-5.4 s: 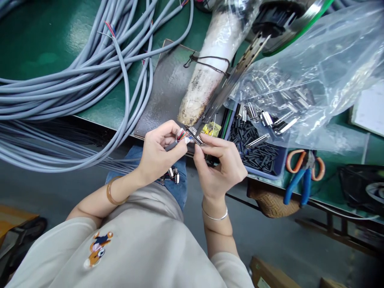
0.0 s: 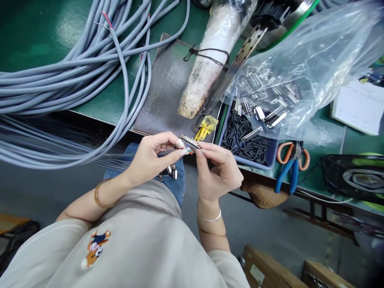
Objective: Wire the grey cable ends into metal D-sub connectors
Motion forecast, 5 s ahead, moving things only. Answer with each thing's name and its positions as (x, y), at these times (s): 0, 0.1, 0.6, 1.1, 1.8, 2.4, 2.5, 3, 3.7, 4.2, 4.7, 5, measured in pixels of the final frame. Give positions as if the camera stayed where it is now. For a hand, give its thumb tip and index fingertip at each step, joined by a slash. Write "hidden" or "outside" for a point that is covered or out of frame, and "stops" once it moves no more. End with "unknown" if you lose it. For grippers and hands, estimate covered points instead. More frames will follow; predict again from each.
grey cable end with metal D-sub connector: (189, 143) (188, 140) (192, 130) (195, 128) (194, 128) (193, 129) (193, 133) (192, 129) (192, 130) (190, 130) (191, 125) (191, 126)
thin metal pick tool: (197, 148) (197, 145) (199, 141) (200, 138) (199, 136) (200, 138) (202, 138) (199, 136) (200, 137) (197, 136) (197, 133) (196, 132)
left hand: (194, 155)/(184, 152) (194, 150)/(181, 147) (195, 137)/(184, 137) (197, 132)/(187, 135) (194, 133)/(186, 134) (193, 139)/(185, 137) (196, 142)/(185, 138) (190, 137)/(182, 138) (193, 141)/(185, 138) (191, 139)/(185, 140) (189, 134)/(183, 136) (191, 132)/(185, 134)
right hand: (197, 151)/(199, 151) (196, 151)/(198, 151) (197, 146)/(200, 149) (199, 142)/(201, 145) (199, 139)/(200, 143) (198, 142)/(202, 147) (200, 141)/(204, 145) (196, 140)/(199, 144) (197, 140)/(201, 145) (196, 140)/(199, 144) (194, 136)/(197, 139) (193, 136)/(197, 139)

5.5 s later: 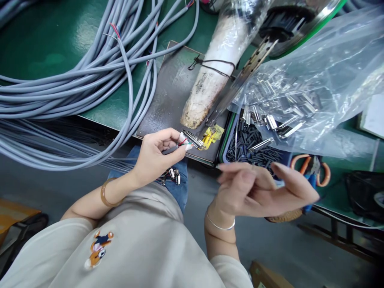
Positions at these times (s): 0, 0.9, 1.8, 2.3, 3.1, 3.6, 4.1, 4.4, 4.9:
grey cable end with metal D-sub connector: (193, 140) (192, 137) (193, 138) (192, 140) (193, 143) (195, 146) (195, 148) (195, 148) (193, 137)
thin metal pick tool: (236, 144) (199, 146) (201, 146) (200, 146) (200, 149) (226, 146) (210, 153) (202, 157) (200, 147)
left hand: (192, 149)/(185, 147) (200, 147)/(188, 143) (194, 148)/(189, 146) (193, 151)/(186, 147) (196, 154)/(186, 150) (196, 158)/(186, 154) (197, 163)/(188, 155) (196, 160)/(187, 154) (190, 145)/(188, 144)
right hand: (232, 167)/(261, 162) (198, 149)/(201, 152) (199, 149)/(202, 153) (199, 150)/(201, 153) (199, 153)/(201, 155) (218, 161)/(224, 160) unknown

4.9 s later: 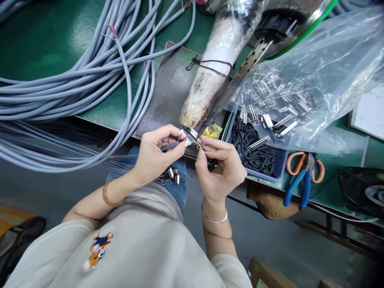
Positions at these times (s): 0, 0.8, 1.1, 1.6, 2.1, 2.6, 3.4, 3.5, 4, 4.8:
grey cable end with metal D-sub connector: (192, 136) (193, 135) (194, 135) (192, 139) (193, 156) (197, 161) (197, 159) (198, 157) (198, 155) (195, 155)
thin metal pick tool: (199, 146) (199, 146) (198, 144) (199, 150) (238, 150) hidden hidden hidden hidden hidden
left hand: (189, 144)/(187, 143) (190, 142)/(187, 140) (191, 141)/(187, 140) (189, 147)/(186, 147) (195, 165)/(182, 158) (190, 162)/(184, 156) (188, 162)/(181, 156) (188, 161)/(181, 156) (183, 168)/(191, 173) (184, 165)/(188, 170)
right hand: (198, 152)/(201, 156) (197, 150)/(200, 155) (196, 149)/(199, 154) (195, 155)/(197, 161) (234, 172)/(240, 166) (198, 159)/(197, 146) (199, 157)/(200, 140) (199, 157)/(200, 143) (203, 158)/(200, 151) (201, 158)/(198, 150)

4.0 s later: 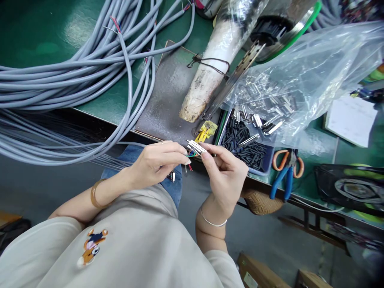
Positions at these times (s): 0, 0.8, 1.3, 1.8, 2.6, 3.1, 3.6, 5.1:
grey cable end with metal D-sub connector: (196, 149) (194, 149) (193, 149) (194, 153) (194, 156) (189, 149) (190, 155) (187, 145)
thin metal pick tool: hidden hidden hidden hidden hidden (232, 147) (242, 156) (249, 152)
left hand: (182, 160)/(190, 166) (184, 158)/(187, 162) (185, 161)/(185, 159) (188, 164)/(182, 159) (182, 160)/(189, 168) (187, 157)/(177, 152) (187, 163)/(176, 157) (187, 152)/(177, 147)
right hand: (201, 151)/(198, 145) (199, 152)/(196, 145) (198, 153)/(195, 145) (194, 156)/(193, 146) (195, 153)/(193, 143) (250, 172)/(228, 158) (248, 178)/(224, 162) (238, 171)/(247, 165)

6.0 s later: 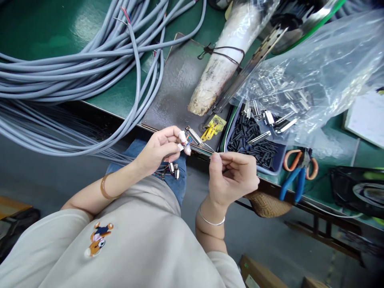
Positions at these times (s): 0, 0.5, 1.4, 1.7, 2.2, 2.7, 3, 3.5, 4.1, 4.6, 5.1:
grey cable end with metal D-sub connector: (193, 137) (191, 137) (194, 137) (197, 128) (202, 126) (202, 126) (202, 125) (201, 128) (203, 125) (201, 129) (200, 151)
thin metal pick tool: (208, 147) (204, 148) (199, 143) (204, 140) (207, 136) (208, 135) (207, 138) (207, 138) (208, 132) (205, 139) hidden
left hand: (186, 149)/(182, 143) (180, 145)/(179, 145) (199, 147)/(184, 142) (198, 136)/(189, 135) (200, 133)/(192, 133) (202, 132)/(193, 132) (202, 133)/(192, 132) (198, 135)/(192, 135) (196, 131)/(194, 133) (194, 137)/(191, 137) (191, 160)/(195, 153)
right hand: (211, 154)/(214, 157) (208, 154)/(210, 158) (199, 150)/(200, 152) (201, 146)/(203, 151) (205, 142)/(208, 145) (206, 141)/(209, 143) (204, 141)/(206, 146) (206, 143)/(208, 146) (205, 137)/(207, 139) (202, 144)/(204, 146) unknown

